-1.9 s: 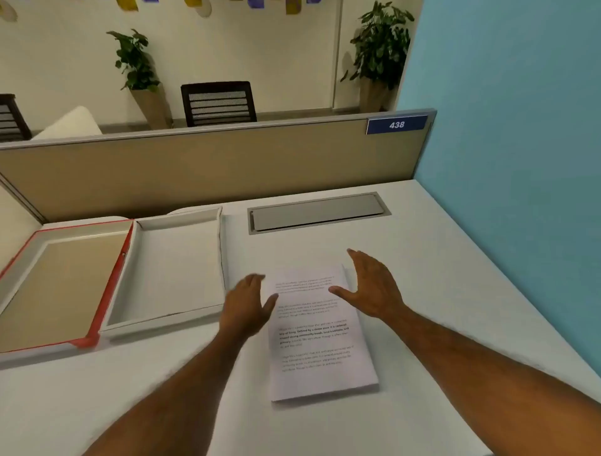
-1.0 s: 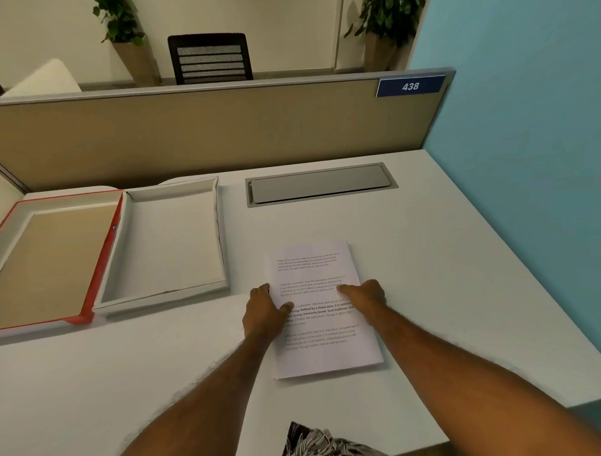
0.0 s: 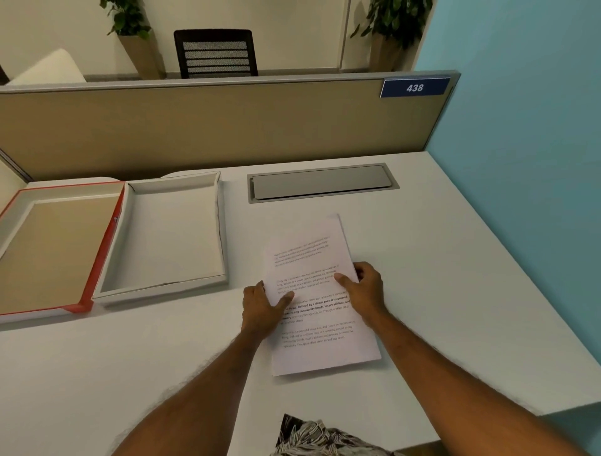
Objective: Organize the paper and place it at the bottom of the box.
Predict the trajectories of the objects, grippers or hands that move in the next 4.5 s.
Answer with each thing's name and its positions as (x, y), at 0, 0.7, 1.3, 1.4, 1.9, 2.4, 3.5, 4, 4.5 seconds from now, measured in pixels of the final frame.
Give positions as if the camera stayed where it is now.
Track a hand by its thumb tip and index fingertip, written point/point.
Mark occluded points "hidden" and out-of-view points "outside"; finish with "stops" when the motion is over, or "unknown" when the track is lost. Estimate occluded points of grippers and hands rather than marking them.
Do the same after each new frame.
stack of printed white paper: (317, 296) (310, 250) (307, 255) (308, 255) (307, 253) (303, 251) (195, 241) (159, 220) (169, 227)
left hand: (291, 292)/(266, 288) (275, 248)/(263, 241) (248, 189)/(265, 203) (248, 190)/(266, 196) (272, 229)/(262, 210) (265, 259)/(262, 246) (158, 234)/(157, 243) (125, 213)/(126, 223) (141, 225)/(136, 229)
right hand: (337, 275)/(346, 269) (339, 243)/(354, 234) (360, 187)/(354, 197) (364, 186)/(355, 195) (338, 235)/(352, 218) (333, 250)/(340, 239) (228, 220)/(240, 228) (191, 201)/(197, 209) (196, 213)/(206, 218)

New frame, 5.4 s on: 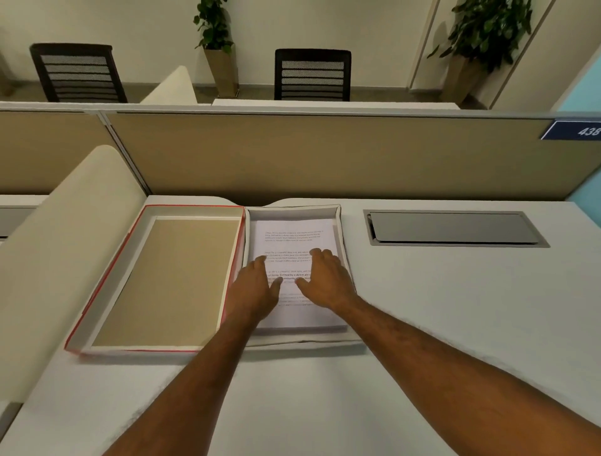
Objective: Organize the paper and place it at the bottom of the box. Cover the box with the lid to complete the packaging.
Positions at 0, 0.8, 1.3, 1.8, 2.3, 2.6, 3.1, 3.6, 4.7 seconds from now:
red box lid with gold border: (169, 276) (169, 276) (168, 271) (140, 255) (232, 234) (259, 235) (274, 247) (296, 230) (298, 264)
left hand: (282, 280)/(263, 259) (126, 338)/(59, 347) (155, 329)/(126, 345) (172, 316)/(145, 319) (205, 320)/(171, 292) (234, 322)/(222, 284) (187, 294)/(215, 288) (220, 252)/(232, 243) (245, 312)/(237, 281)
right hand: (292, 280)/(308, 255) (213, 352)/(205, 348) (201, 346)/(202, 344) (195, 315)/(200, 299) (249, 158)/(244, 184) (304, 214)/(305, 214) (338, 249)/(339, 249) (369, 246)/(364, 247) (353, 304)/(359, 281)

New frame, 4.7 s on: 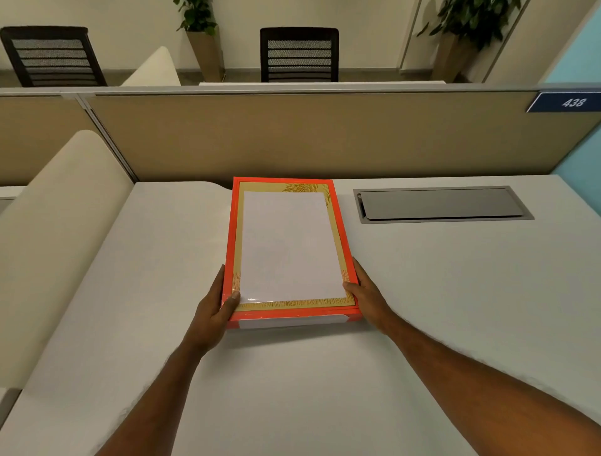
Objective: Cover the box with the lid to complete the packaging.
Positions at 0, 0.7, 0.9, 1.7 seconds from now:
red box lid with gold border: (289, 244) (287, 249) (288, 251) (288, 257)
left hand: (238, 291)/(228, 262) (236, 281)/(224, 263) (253, 252)/(242, 238) (269, 225)/(257, 215)
right hand: (345, 280)/(350, 258) (333, 273)/(345, 250) (320, 245)/(326, 228) (310, 221)/(319, 212)

